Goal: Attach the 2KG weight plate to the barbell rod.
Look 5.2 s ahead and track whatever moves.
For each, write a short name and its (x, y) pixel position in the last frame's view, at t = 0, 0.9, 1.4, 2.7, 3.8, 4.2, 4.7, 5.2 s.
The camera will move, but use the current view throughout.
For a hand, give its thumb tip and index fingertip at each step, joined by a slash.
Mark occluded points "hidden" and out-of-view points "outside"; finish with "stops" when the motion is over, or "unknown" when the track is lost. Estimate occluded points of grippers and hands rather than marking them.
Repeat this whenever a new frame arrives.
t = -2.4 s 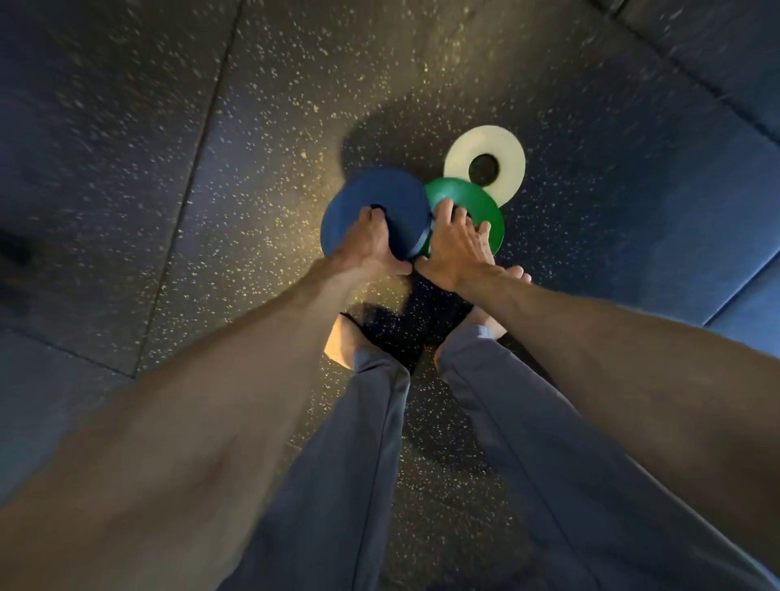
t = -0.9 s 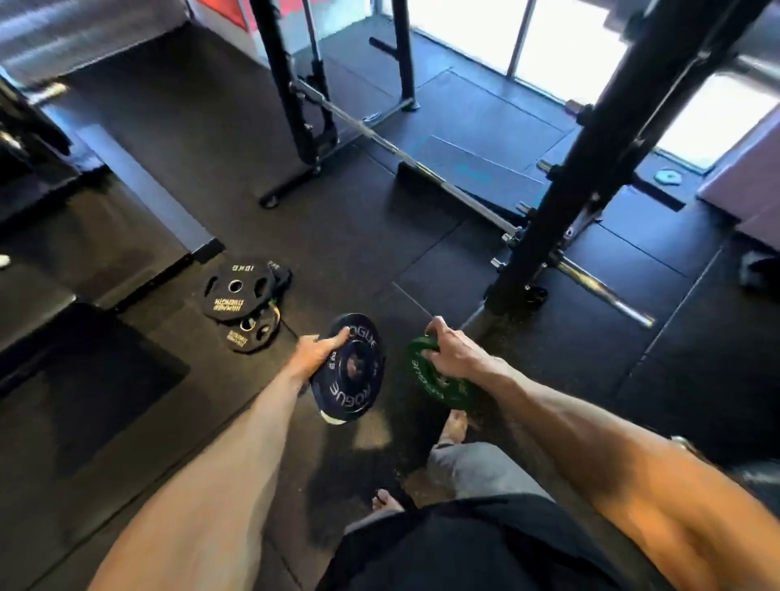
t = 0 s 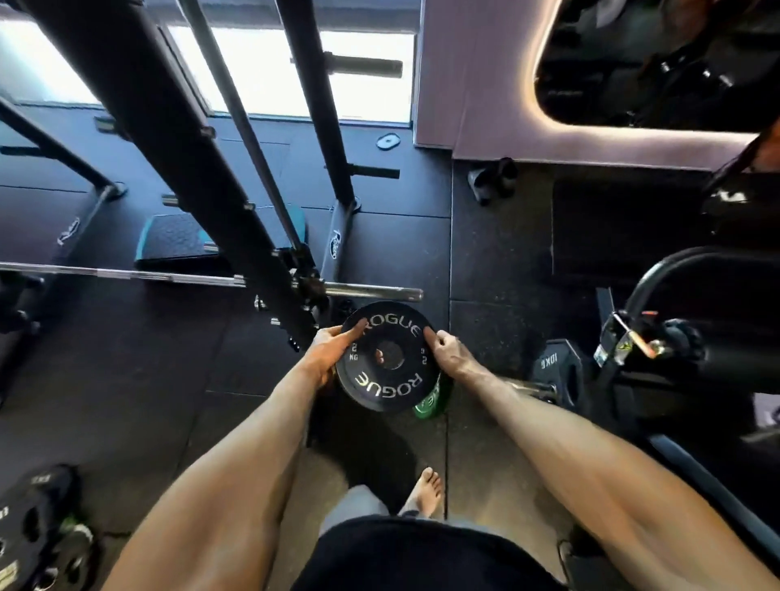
blue Rogue 2 kg plate: (388, 356) (452, 208) (455, 154) (394, 109) (337, 84) (324, 84) stops
green Rogue 1 kg plate: (430, 400) (477, 253) (482, 191) (422, 117) (396, 114) (406, 118) (410, 133) (383, 116)
left hand: (371, 326)/(371, 334) (442, 159)/(430, 175) (456, 103)/(446, 114) (408, 60)/(392, 71) (350, 52)/(337, 49) (340, 58)/(318, 54) (419, 95)/(417, 94) (401, 56)/(399, 55)
right hand: (424, 329)/(431, 353) (489, 171)/(491, 188) (490, 108)/(493, 125) (405, 47)/(404, 57) (396, 56)/(391, 60) (404, 65)/(402, 67) (411, 65)/(407, 71) (397, 45)/(397, 46)

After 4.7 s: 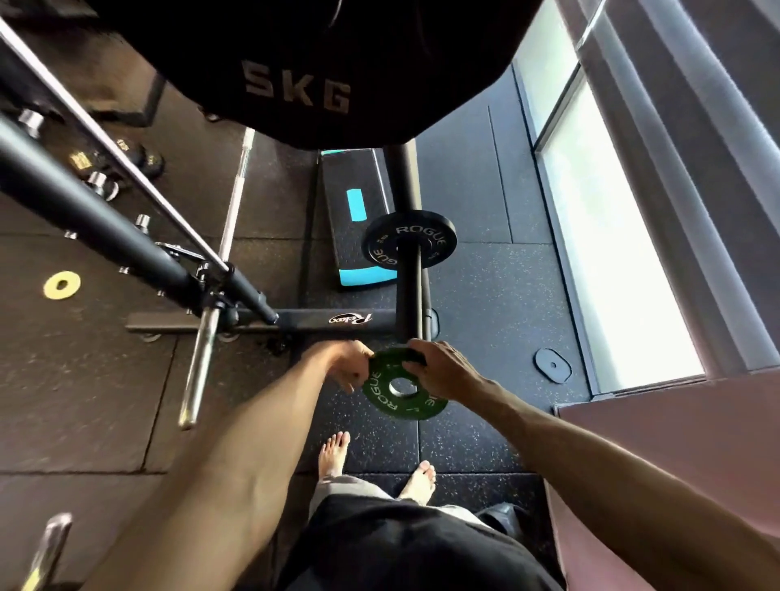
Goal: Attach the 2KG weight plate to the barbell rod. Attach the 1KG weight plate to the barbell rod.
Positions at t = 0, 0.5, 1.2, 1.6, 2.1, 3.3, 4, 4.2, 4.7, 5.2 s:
green Rogue 1 kg plate: (405, 384) (408, 338) (418, 268) (413, 274) stops
left hand: (363, 382)/(378, 379) (399, 336)/(396, 332) (396, 268)/(391, 256) (323, 292)/(316, 285) (97, 487)/(96, 493) outside outside outside (44, 283)/(31, 289) (50, 285)/(39, 290)
right hand: (406, 359)/(404, 354) (434, 326)/(437, 326) (438, 271)/(437, 261) (355, 282)/(346, 267) (140, 447)/(150, 441) outside outside outside (60, 280)/(75, 276) (55, 284)/(78, 284)

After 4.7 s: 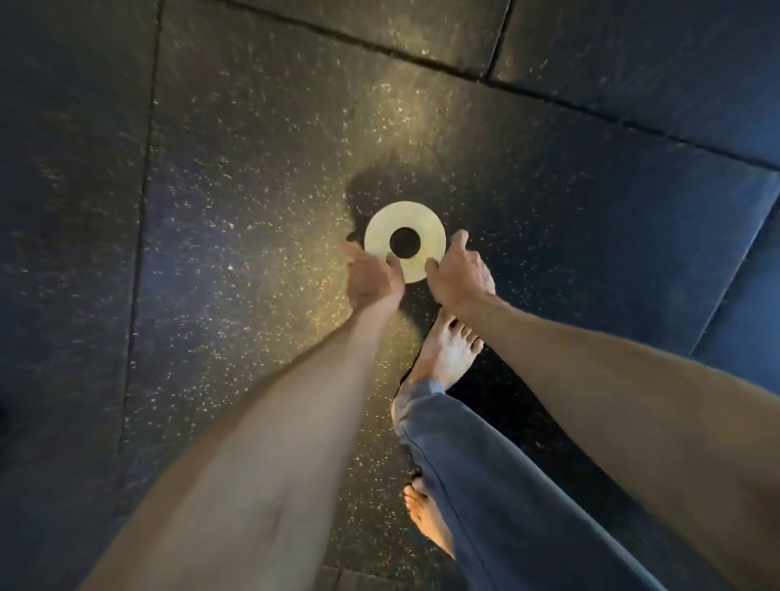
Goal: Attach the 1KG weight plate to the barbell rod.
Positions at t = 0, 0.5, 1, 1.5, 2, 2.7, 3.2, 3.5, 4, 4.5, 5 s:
small cream Rogue plate: (405, 241) (405, 257) (430, 536) hidden hidden hidden hidden hidden hidden hidden hidden
left hand: (388, 251)/(344, 247) (400, 258)/(358, 252) (432, 498)/(341, 466) unknown
right hand: (435, 258)/(458, 240) (418, 261)/(454, 257) (630, 513)/(596, 478) unknown

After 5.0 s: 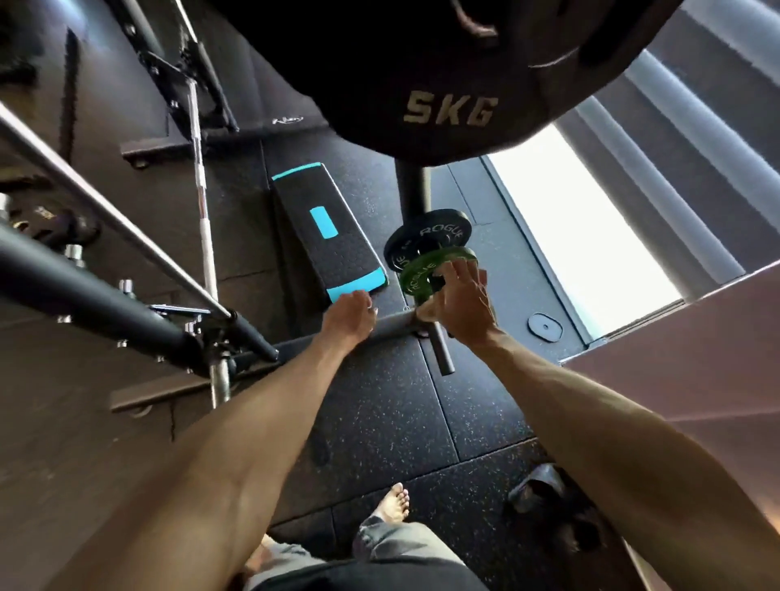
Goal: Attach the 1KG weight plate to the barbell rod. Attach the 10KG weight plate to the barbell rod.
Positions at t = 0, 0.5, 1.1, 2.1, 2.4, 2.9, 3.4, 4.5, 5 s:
small cream Rogue plate: (429, 310) (381, 345) hidden hidden hidden hidden hidden hidden hidden
black Hammer Strength 10 kg plate: (46, 224) (46, 224) (46, 224) (46, 224) (46, 224) (46, 224) (46, 224) (32, 233) outside
left hand: (374, 306)/(366, 304) (24, 387)/(38, 384) outside outside outside outside outside (16, 218)/(14, 218) outside
right hand: (444, 294)/(440, 276) (66, 380)/(81, 376) outside outside outside outside outside (50, 235)/(58, 246) outside

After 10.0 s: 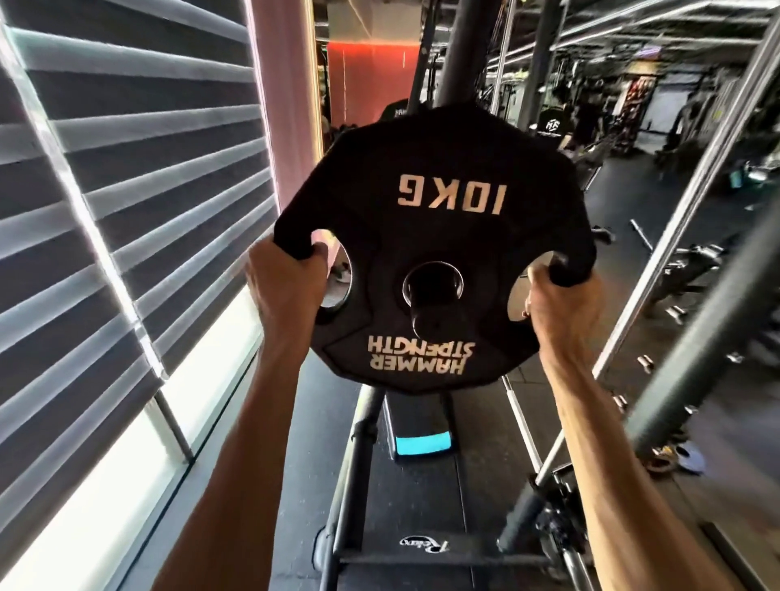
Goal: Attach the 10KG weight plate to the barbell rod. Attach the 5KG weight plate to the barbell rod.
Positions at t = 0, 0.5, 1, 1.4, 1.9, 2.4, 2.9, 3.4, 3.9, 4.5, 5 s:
black Hammer Strength 10 kg plate: (433, 268) (426, 235) (425, 229) (413, 254) hidden hidden hidden hidden hidden hidden hidden
black Hammer Strength 5 kg plate: (659, 461) (659, 461) (659, 461) (659, 461) (659, 461) (659, 461) (659, 461) (659, 461) (659, 461) (659, 461) (643, 452)
left hand: (320, 240)/(309, 255) (340, 220)/(329, 232) (339, 266)/(317, 290) (500, 474)/(496, 484) outside outside outside (772, 415)/(771, 422) (714, 375)/(711, 381) (659, 410)/(656, 414) (629, 436)/(621, 430)
right hand: (538, 263)/(539, 271) (516, 236)/(524, 237) (500, 282)/(519, 291) (546, 500)/(557, 528) outside outside outside outside (742, 392)/(743, 399) (685, 432)/(684, 438) (662, 465)/(668, 471)

